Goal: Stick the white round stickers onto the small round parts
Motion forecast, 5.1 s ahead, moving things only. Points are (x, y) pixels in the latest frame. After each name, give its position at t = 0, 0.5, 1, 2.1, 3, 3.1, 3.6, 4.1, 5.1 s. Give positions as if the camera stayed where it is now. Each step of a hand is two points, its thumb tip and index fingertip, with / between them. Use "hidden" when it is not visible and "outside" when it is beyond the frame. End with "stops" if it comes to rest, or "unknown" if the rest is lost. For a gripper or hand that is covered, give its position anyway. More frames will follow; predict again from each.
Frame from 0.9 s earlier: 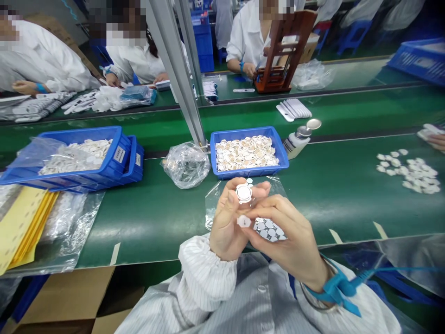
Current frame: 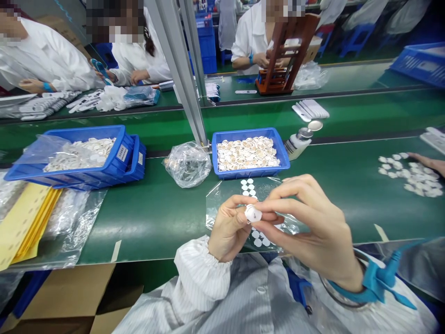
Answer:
small round white part: (251, 212) (255, 214) (255, 214) (258, 202) (385, 183) (393, 186) stops
white round sticker: (255, 215) (257, 217) (256, 217) (255, 202) hidden hidden hidden hidden hidden
small round white part: hidden hidden hidden hidden hidden hidden hidden (257, 163) (270, 196)
left hand: (245, 214)/(255, 203) (246, 219)/(256, 206) (245, 216)/(254, 208) (258, 204)/(259, 199) (255, 201)/(249, 198) (250, 203)/(246, 202) (254, 155)/(254, 153) (261, 157)/(259, 154) (272, 201)/(270, 194)
right hand: (256, 215)/(256, 213) (258, 217)/(259, 216) (256, 217)/(259, 213) (257, 217)/(262, 199) (384, 175)/(393, 174) (394, 174)/(404, 173) (294, 198)/(288, 196) (291, 185)/(286, 178) (270, 197)/(271, 199)

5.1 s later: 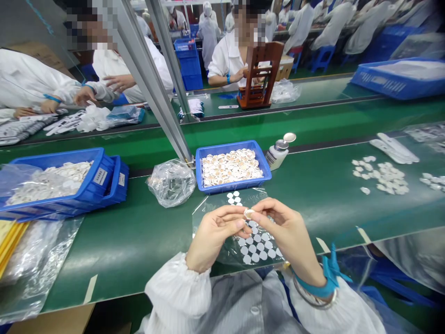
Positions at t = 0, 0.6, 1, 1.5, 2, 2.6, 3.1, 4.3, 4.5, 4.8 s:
small round white part: (249, 213) (245, 214) (243, 217) (245, 221) (247, 224) (251, 227) (224, 215) (223, 218) (228, 214) (232, 207)
white round sticker: hidden hidden hidden hidden hidden hidden hidden hidden (253, 229) (234, 233)
left hand: (250, 219)/(250, 211) (241, 211)/(247, 203) (244, 218)/(245, 207) (249, 227)/(248, 211) (250, 229)/(249, 216) (254, 234)/(252, 221) (219, 215)/(224, 207) (218, 214)/(221, 212) (223, 211)/(226, 208) (226, 202)/(230, 199)
right hand: (249, 214)/(251, 216) (247, 216)/(252, 213) (249, 218)/(254, 219) (253, 222)/(250, 221) (252, 223)/(254, 227) (254, 224)/(258, 229) (336, 252)/(340, 249) (269, 229)/(266, 231) (259, 231)/(253, 233) (248, 230)/(238, 223)

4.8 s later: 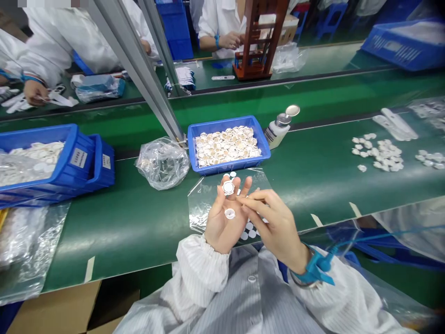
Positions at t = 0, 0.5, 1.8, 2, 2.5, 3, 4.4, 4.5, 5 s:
small round white part: (228, 187) (226, 187) (244, 209) (245, 209) (245, 208) (245, 207) (243, 214) stops
white round sticker: (230, 213) (230, 210) (249, 212) (249, 212) (250, 210) (250, 209) (249, 217) stops
left hand: (221, 182)/(226, 179) (213, 187)/(220, 176) (240, 211)/(245, 196) (239, 212)/(243, 197) (236, 210)/(242, 195) (236, 210)/(240, 192) (231, 216)/(244, 185) (232, 217)/(243, 186) (234, 219)/(240, 193)
right hand: (245, 210)/(234, 203) (232, 212)/(233, 207) (250, 212)/(250, 208) (251, 212)/(251, 210) (254, 210)/(253, 208) (253, 208)/(250, 207) (250, 227)/(247, 205) (250, 222)/(247, 211) (251, 217)/(252, 222)

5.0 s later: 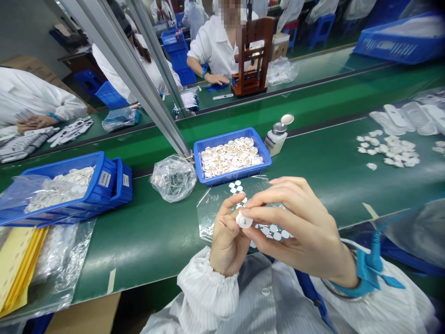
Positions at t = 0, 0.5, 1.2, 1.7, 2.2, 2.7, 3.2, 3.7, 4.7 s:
small round white part: (243, 219) (244, 223) (243, 219) (235, 207) (229, 205) (235, 209) (235, 209) (234, 208) (233, 217)
white round sticker: (246, 221) (248, 226) (248, 218) (264, 202) (231, 227) (231, 230) (231, 230) (230, 229) hidden
left hand: (232, 220)/(238, 198) (234, 220)/(251, 207) (234, 216)/(248, 203) (226, 204)/(234, 195) (217, 201)/(227, 195) (226, 207)/(235, 198) (231, 210)/(236, 200) (225, 204)/(233, 197) (231, 221)/(229, 208)
right hand: (248, 218)/(248, 222) (249, 223)/(250, 225) (252, 218)/(250, 223) (271, 206)/(265, 210) (251, 215)/(247, 218) (241, 210)/(235, 201) (240, 209)/(237, 204) (257, 210)/(257, 213) (242, 313)/(267, 314)

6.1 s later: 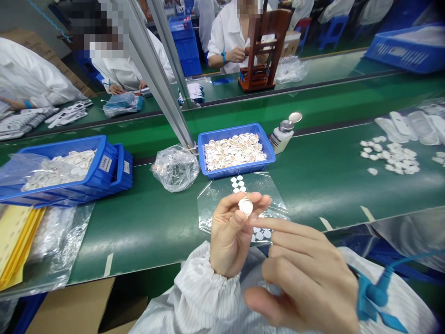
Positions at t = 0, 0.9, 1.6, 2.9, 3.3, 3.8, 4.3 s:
small round white part: (245, 207) (244, 208) (250, 206) (246, 200) (231, 196) (231, 197) (236, 199)
white round sticker: hidden hidden hidden (241, 223) (233, 217) (236, 218) (234, 223)
left hand: (243, 209)/(240, 199) (242, 209)/(239, 200) (247, 207)/(248, 196) (237, 193)/(242, 191) (220, 189)/(227, 187) (221, 193)/(228, 189) (224, 196)/(232, 191)
right hand: (252, 295)/(273, 297) (268, 272)/(289, 293) (256, 208)/(256, 201) (283, 190)/(271, 193) (274, 214)/(271, 216) (240, 223)/(237, 218) (238, 222)/(239, 225)

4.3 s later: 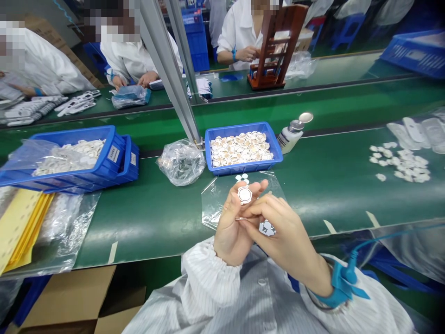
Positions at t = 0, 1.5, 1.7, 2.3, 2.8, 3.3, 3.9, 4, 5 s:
small round white part: (245, 195) (255, 209) (255, 209) (256, 208) (256, 208) (261, 215) (262, 203) (263, 203) (256, 206)
white round sticker: (240, 219) (261, 211) (260, 211) (259, 210) (260, 210) (263, 216) (264, 203) (264, 203) (256, 206)
left hand: (234, 190)/(241, 187) (247, 205)/(257, 197) (250, 206)/(256, 199) (250, 207)/(257, 199) (249, 204)/(258, 199) (258, 212)/(264, 210) (263, 207)/(264, 192) (264, 208)/(264, 192) (262, 207)/(258, 196)
right hand: (245, 218)/(245, 221) (263, 209)/(263, 205) (262, 210)/(262, 207) (262, 209)/(262, 206) (262, 208)/(261, 204) (268, 211)/(271, 215) (266, 202)/(266, 202) (267, 202)/(266, 201) (263, 209)/(263, 209)

